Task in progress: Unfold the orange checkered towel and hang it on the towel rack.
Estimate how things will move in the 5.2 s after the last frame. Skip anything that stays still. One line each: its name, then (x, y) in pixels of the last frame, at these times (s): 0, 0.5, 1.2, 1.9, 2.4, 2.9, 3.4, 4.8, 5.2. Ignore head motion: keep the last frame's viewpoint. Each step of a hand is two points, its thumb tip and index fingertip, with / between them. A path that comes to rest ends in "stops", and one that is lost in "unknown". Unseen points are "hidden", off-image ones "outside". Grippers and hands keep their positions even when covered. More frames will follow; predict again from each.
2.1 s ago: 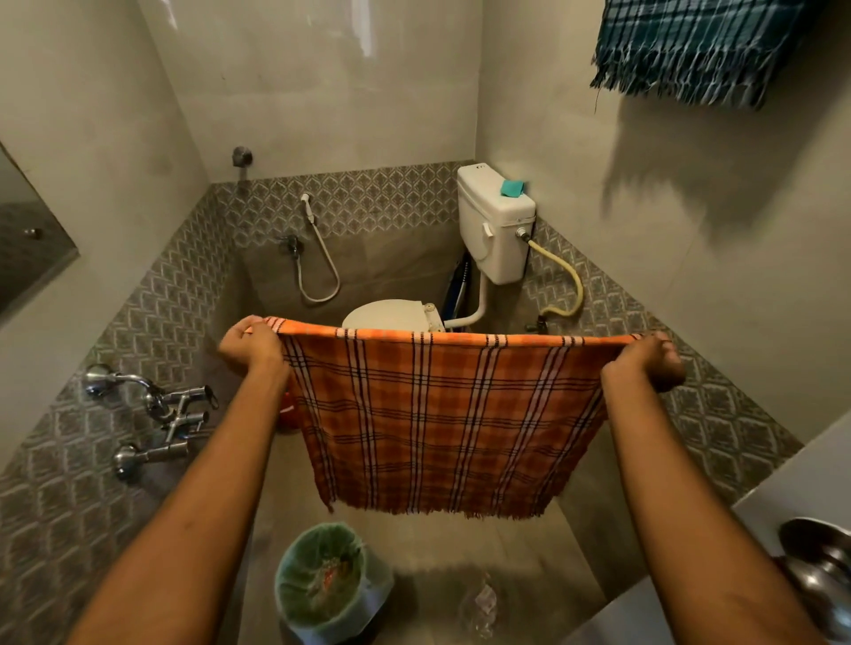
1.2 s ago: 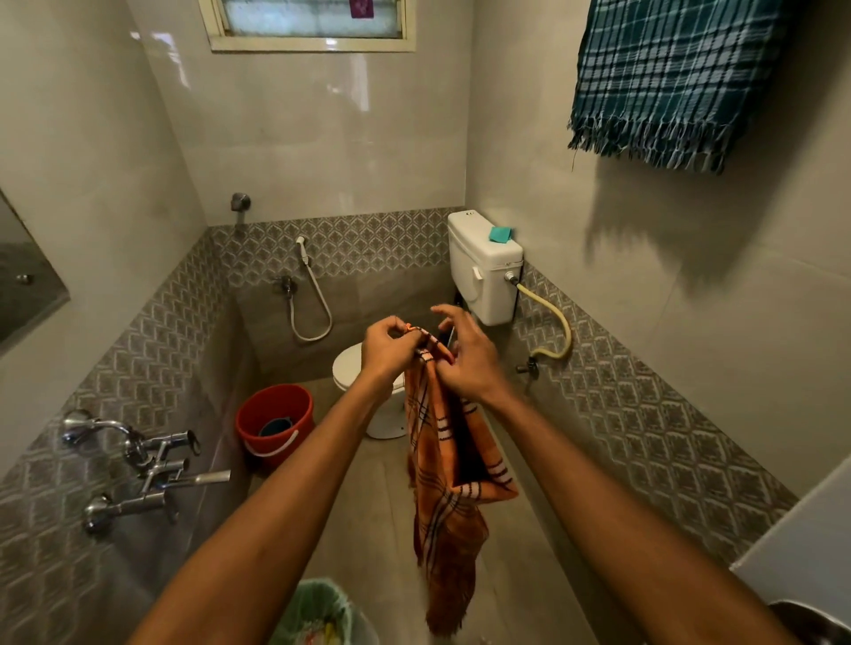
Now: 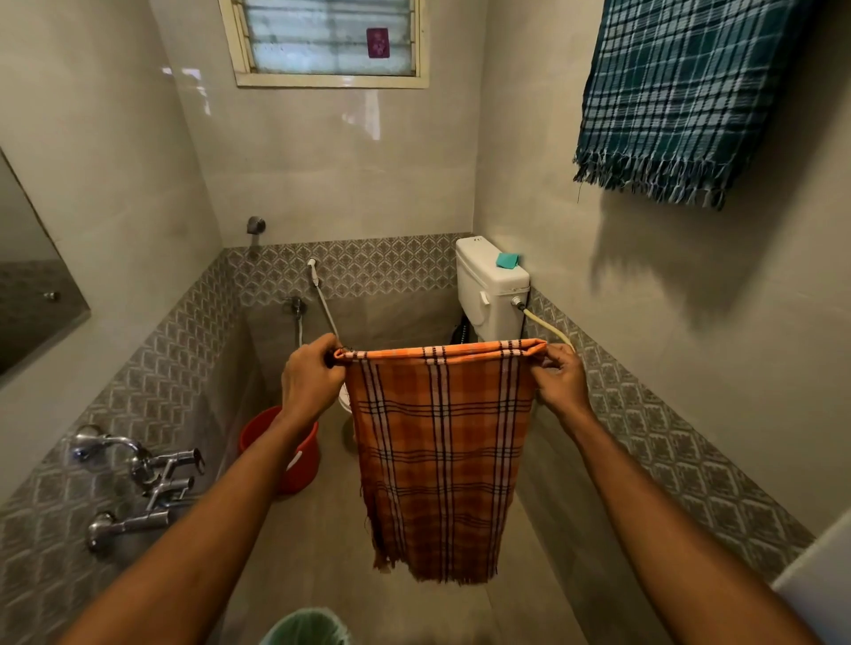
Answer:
orange checkered towel: (439, 455) (477, 411) (630, 178) outside outside outside outside outside hidden
left hand: (342, 361)/(342, 362) (396, 278)/(396, 268) outside outside unknown
right hand: (528, 366)/(525, 351) (600, 275)/(586, 273) outside outside unknown

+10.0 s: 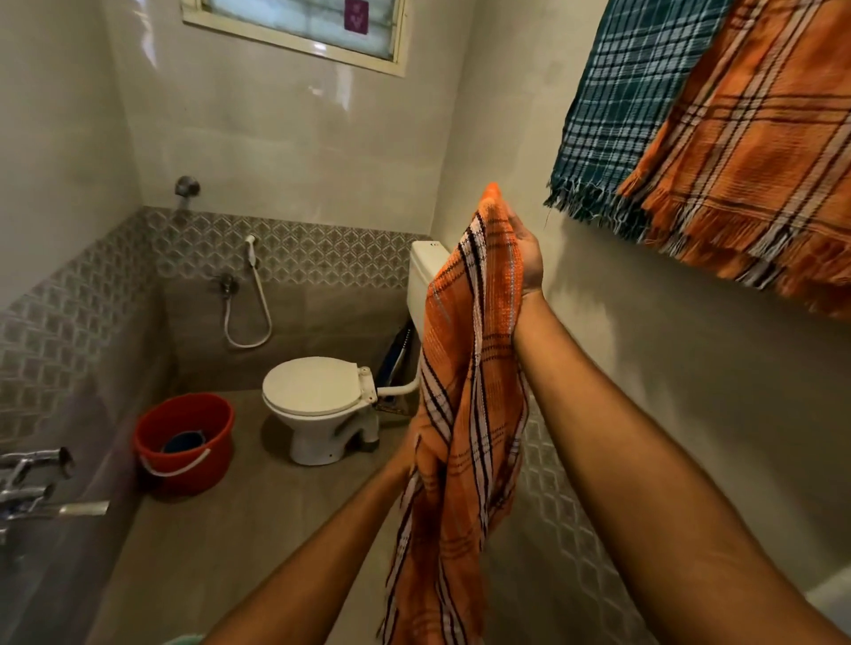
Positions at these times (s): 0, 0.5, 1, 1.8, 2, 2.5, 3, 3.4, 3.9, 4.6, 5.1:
orange striped checkered towel: hidden hidden (440, 403) (370, 505) (358, 462) (358, 434) (350, 469) (331, 511) (332, 523) (311, 527) (309, 527)

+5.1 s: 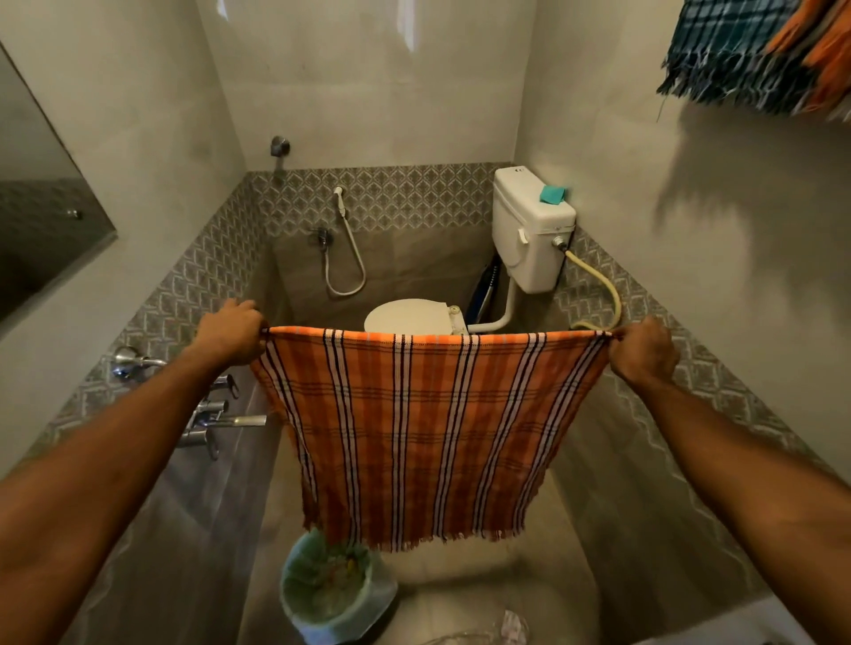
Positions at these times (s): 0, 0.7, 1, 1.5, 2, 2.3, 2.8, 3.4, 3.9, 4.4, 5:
orange striped checkered towel: (425, 432) (419, 401) (422, 411) (476, 430) (466, 424) (454, 394) (434, 400) (450, 386) (471, 386) (556, 342) (760, 17)
left hand: (264, 337)/(261, 336) (249, 300)/(262, 307) (265, 307)/(258, 288) (436, 297)/(427, 263) (456, 310)/(469, 304) (448, 276)/(457, 276) (413, 261)/(416, 258) (377, 284)/(387, 279) (384, 292)/(384, 287) (506, 184)/(494, 155) outside
right hand: (617, 341)/(618, 341) (616, 315)/(606, 315) (622, 336)/(631, 322) (433, 281)/(436, 257) (461, 303)/(479, 263) (487, 390)/(487, 381) (458, 387)/(456, 388) (564, 311)/(553, 311) (593, 284)/(582, 278) (747, 174)/(727, 159) outside

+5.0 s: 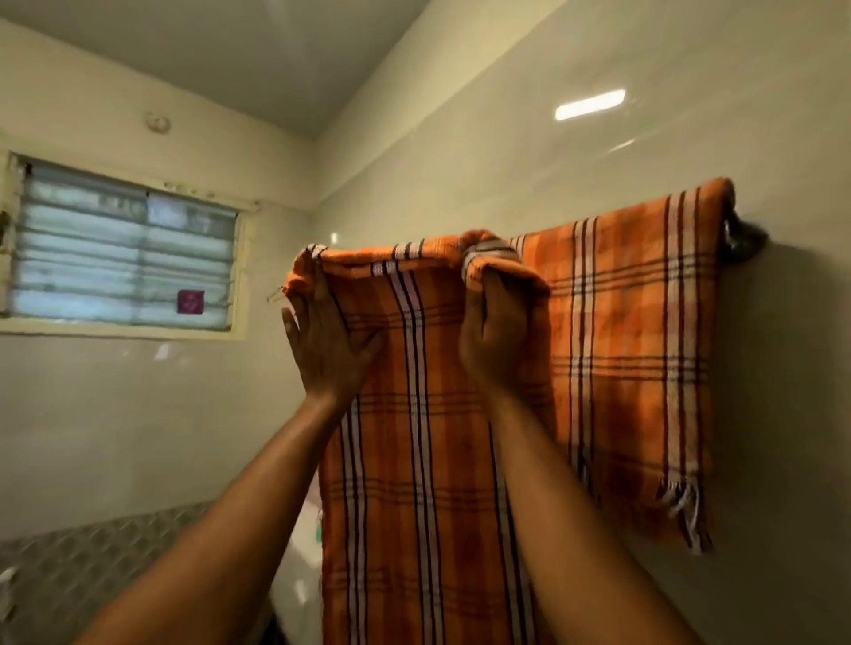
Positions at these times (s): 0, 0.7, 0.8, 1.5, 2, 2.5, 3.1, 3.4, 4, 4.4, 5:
orange striped checkered towel: (425, 446) (553, 299) (548, 306) (527, 330) (521, 343) (511, 358) (505, 352) (505, 351) (510, 352) (513, 342) hidden
left hand: (387, 323)/(312, 271) (486, 228)/(485, 212) (486, 228)/(482, 228) (492, 228)/(505, 244) (471, 238)/(472, 245) (455, 269)/(440, 257) (454, 242)/(451, 249) (495, 230)/(502, 231) (486, 321)/(464, 289) (397, 530)/(391, 509) unknown
right hand: (472, 282)/(473, 260) (543, 220)/(555, 193) (538, 221)/(553, 220) (518, 212)/(536, 242) (560, 193)/(580, 187) (585, 221)/(581, 215) (588, 206)/(602, 204) (504, 220)/(538, 215) (526, 306)/(551, 259) (440, 517)/(464, 488) unknown

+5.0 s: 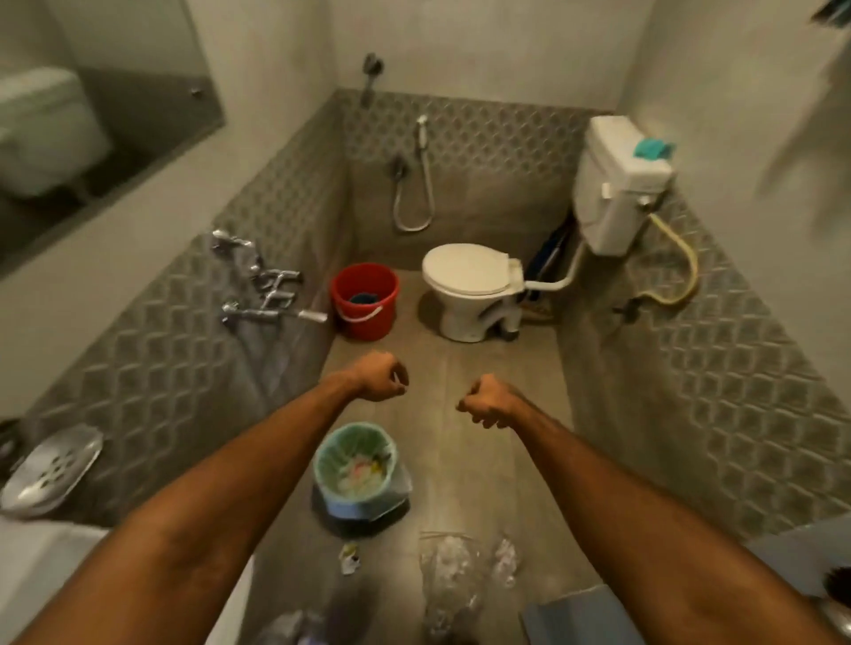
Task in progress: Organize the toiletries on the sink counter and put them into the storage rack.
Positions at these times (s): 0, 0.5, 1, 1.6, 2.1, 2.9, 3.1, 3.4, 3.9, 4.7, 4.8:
left hand: (402, 390)/(403, 387) (133, 417)/(154, 404) unknown
right hand: (456, 409)/(467, 418) (203, 412)/(207, 412) unknown

